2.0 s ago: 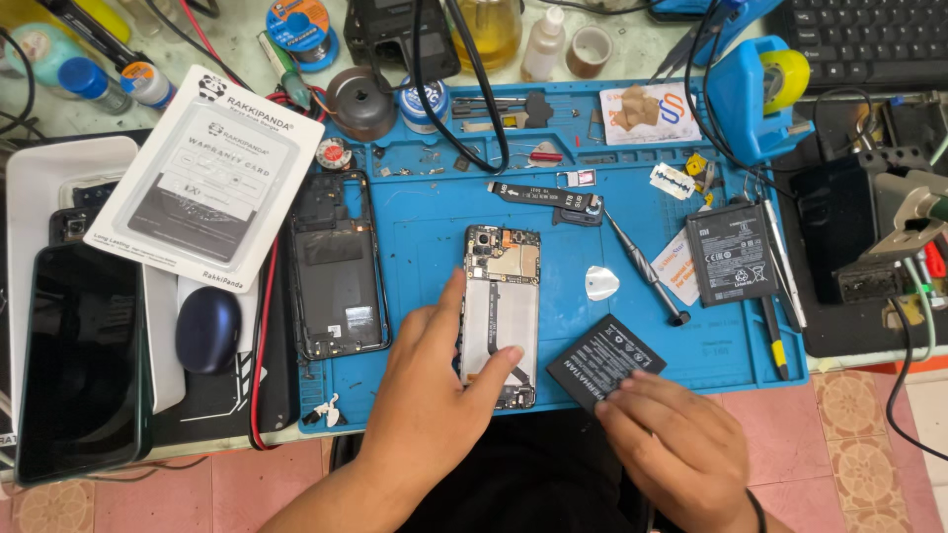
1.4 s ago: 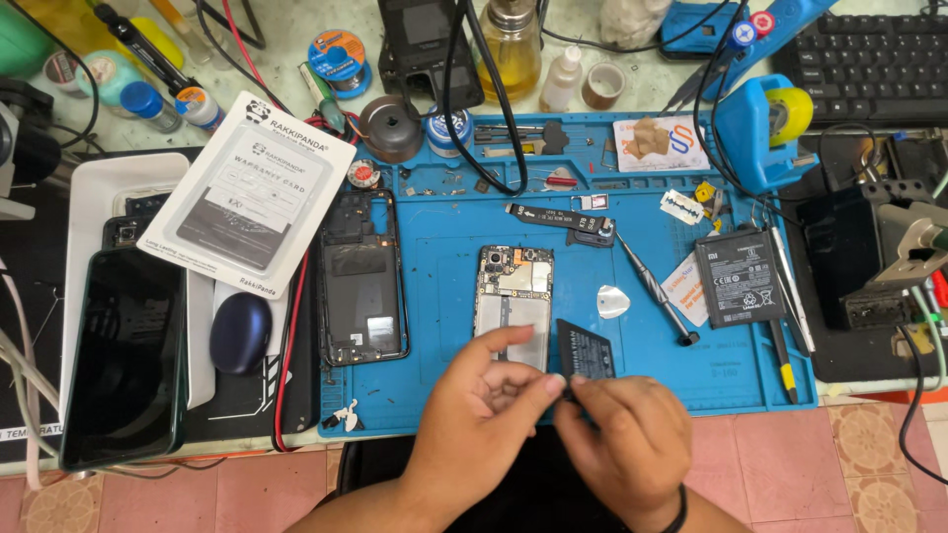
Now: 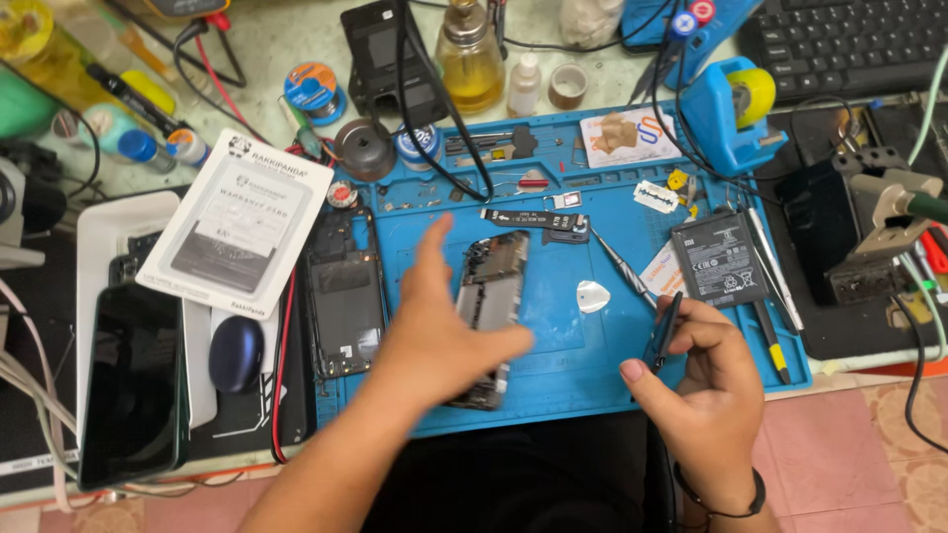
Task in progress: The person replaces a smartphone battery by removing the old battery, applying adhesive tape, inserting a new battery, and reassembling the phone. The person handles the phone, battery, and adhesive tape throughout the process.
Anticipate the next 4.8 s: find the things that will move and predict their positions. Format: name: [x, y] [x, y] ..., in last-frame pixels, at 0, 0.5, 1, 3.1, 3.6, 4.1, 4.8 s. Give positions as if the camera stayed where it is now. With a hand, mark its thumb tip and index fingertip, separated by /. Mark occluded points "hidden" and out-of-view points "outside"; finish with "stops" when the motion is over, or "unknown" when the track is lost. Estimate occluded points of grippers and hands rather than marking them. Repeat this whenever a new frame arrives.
opened smartphone body: [489, 318] [415, 282] [501, 338] stops
black PERHATIAN battery: [664, 333] [670, 331] [669, 333] hidden hidden [555, 339] [555, 339]
thin white adhesive tape roll: hidden hidden hidden outside outside [108, 125] [500, 317]
left hand: [522, 334]/[445, 207] [384, 288]/[433, 231] [478, 391]/[511, 314] unknown
right hand: [628, 366]/[672, 342] [637, 364]/[681, 343] [636, 372]/[675, 346] outside outside [124, 93]/[171, 137] [566, 334]/[551, 285]

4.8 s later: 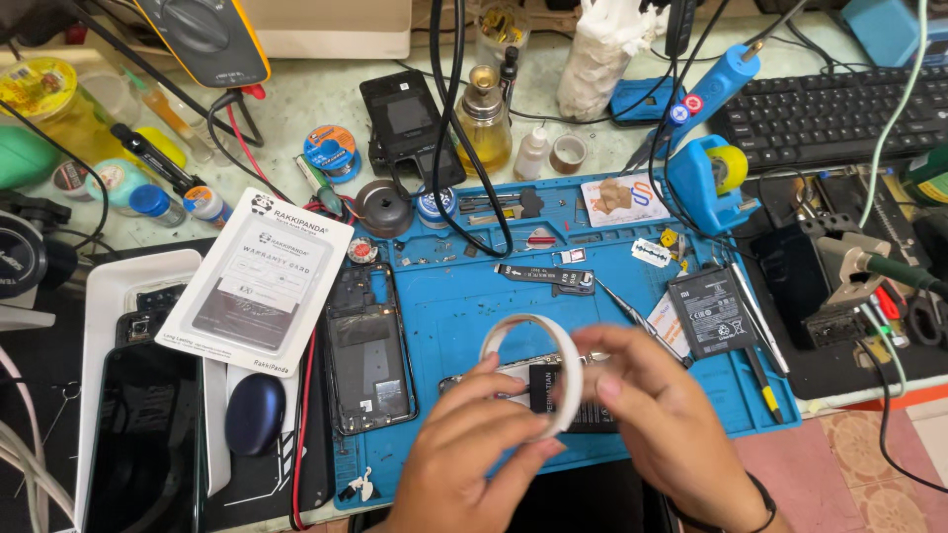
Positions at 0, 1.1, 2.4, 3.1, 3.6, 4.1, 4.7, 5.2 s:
opened smartphone body: [521, 391] [521, 391] [521, 391] [521, 391] [521, 391] [521, 391] [521, 391] [529, 410]
thin white adhesive tape roll: [530, 376] [528, 411] [427, 420] hidden hidden hidden hidden hidden
short white adhesive tape strip: hidden hidden hidden hidden hidden [584, 490] [553, 465] [507, 448]
left hand: [554, 449]/[543, 422] [558, 489]/[534, 462] [409, 446]/[392, 452] [250, 502]/[195, 435] [331, 508]/[298, 450] [556, 513]/[538, 460] [524, 492]/[500, 483] [485, 463]/[463, 434]
right hand: [594, 391]/[572, 344] [589, 435]/[606, 370] [573, 442]/[602, 404] unknown

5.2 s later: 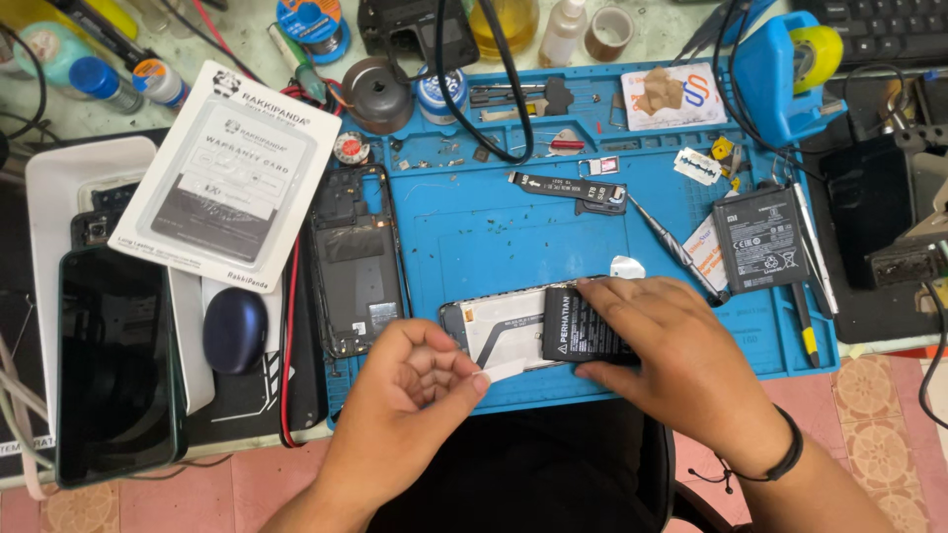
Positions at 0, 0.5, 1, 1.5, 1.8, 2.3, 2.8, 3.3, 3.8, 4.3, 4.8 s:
black PERHATIAN battery: [587, 324] [673, 332] [686, 333] [679, 334] [674, 327] [625, 317] stops
short white adhesive tape strip: [502, 372] hidden hidden hidden hidden hidden [489, 364] [497, 357] [501, 357] [520, 360] [520, 360]
left hand: [478, 385]/[455, 354] [516, 357]/[494, 331] [519, 342]/[501, 306] [515, 347]/[494, 293] [510, 380]/[471, 306] [527, 384]/[459, 317] [504, 379]/[460, 331] [503, 374]/[450, 325] [509, 377]/[450, 325] [490, 381]/[425, 332] [494, 381]/[429, 332]
right hand: [585, 378]/[582, 285] [649, 367]/[688, 295] [663, 370]/[705, 298] [655, 367]/[698, 299] [649, 360]/[693, 298] [595, 357]/[600, 327] [507, 355]/[492, 342] [537, 358]/[536, 349] [544, 349]/[524, 334] [507, 356]/[479, 316] [499, 346]/[485, 287]

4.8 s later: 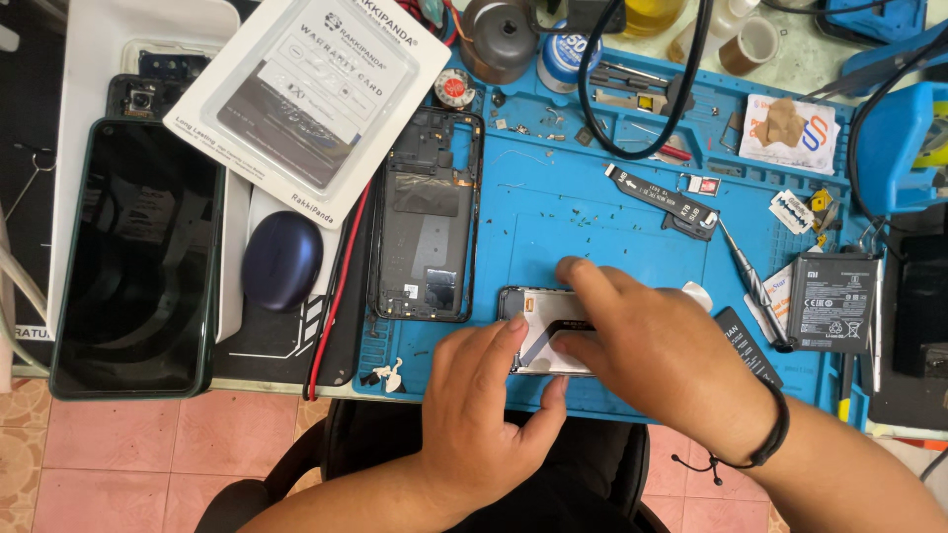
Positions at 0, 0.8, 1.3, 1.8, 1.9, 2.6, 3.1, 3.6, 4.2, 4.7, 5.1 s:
left hand: [558, 380]/[518, 317] [589, 403]/[575, 351] [604, 419]/[584, 342] [609, 429]/[581, 341] [609, 429]/[580, 340] [607, 426]/[572, 354] [607, 426]/[568, 365] [605, 422]/[572, 353] stops
right hand: [562, 342]/[562, 276] [618, 369]/[621, 334] [604, 367]/[605, 349] [609, 368]/[600, 349] [611, 370]/[598, 349] [633, 338]/[633, 329] [585, 309]/[583, 300] [576, 307]/[586, 306] [568, 308]/[589, 302] [600, 306]/[619, 272] [569, 309]/[565, 282]

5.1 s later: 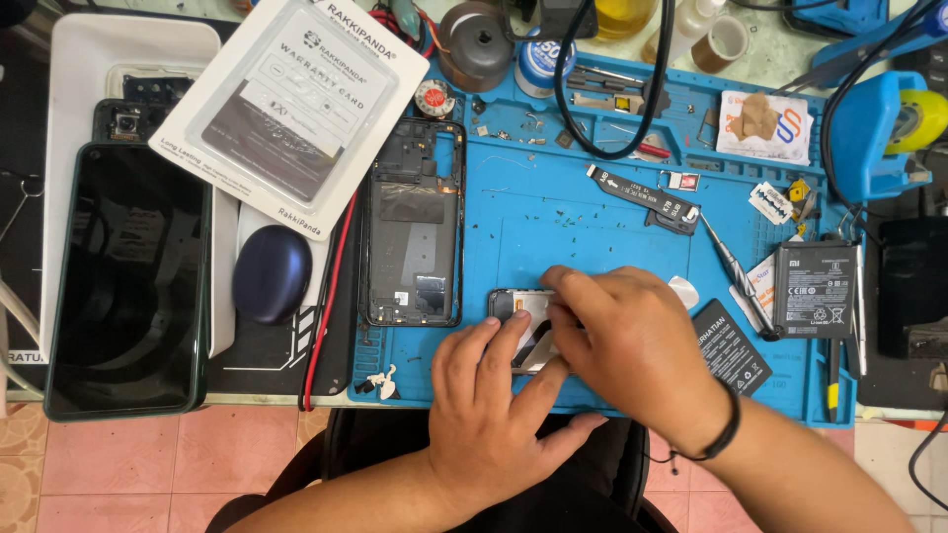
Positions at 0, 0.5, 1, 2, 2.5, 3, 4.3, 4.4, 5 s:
left hand: [598, 415]/[558, 355] [583, 399]/[555, 359] [555, 394]/[544, 375] [562, 403]/[539, 385] [567, 402]/[541, 384] [565, 403]/[542, 385] [503, 462]/[472, 377] [498, 461]/[469, 374] [524, 440]/[476, 369]
right hand: [556, 309]/[550, 283] [588, 336]/[562, 306] [596, 349]/[586, 305] [569, 310]/[581, 281] [571, 310]/[581, 287] [567, 314]/[578, 292] [566, 311]/[574, 298] [566, 310]/[573, 299] [568, 308]/[580, 284]

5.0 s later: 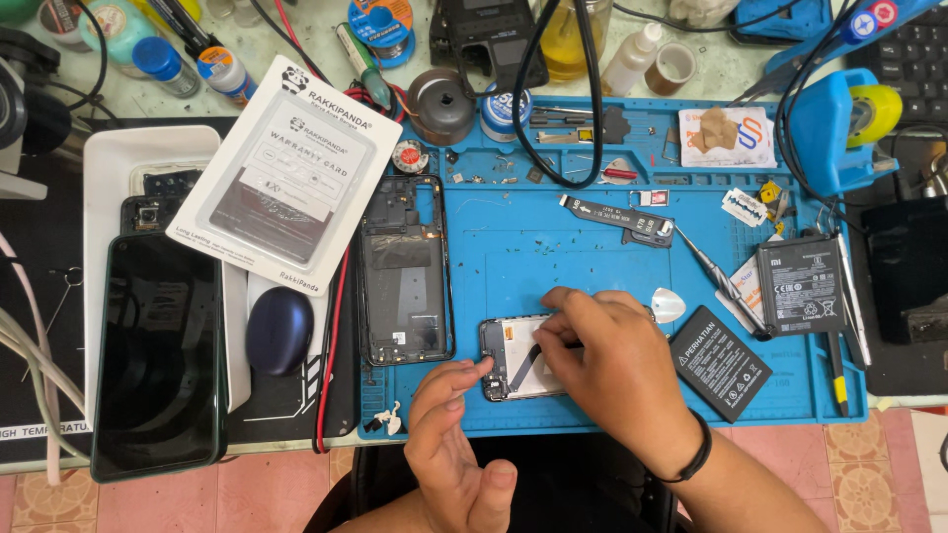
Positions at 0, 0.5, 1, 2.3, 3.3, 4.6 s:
left hand: [506, 461]/[456, 398] [515, 448]/[458, 401] [518, 439]/[457, 400] [529, 415]/[462, 391] [550, 404]/[487, 382] [544, 404]/[500, 380]
right hand: [543, 333]/[549, 310] [539, 337]/[553, 324] [544, 334]/[553, 321] [544, 338]/[540, 302] [649, 308]/[637, 297] [550, 373]/[555, 359]

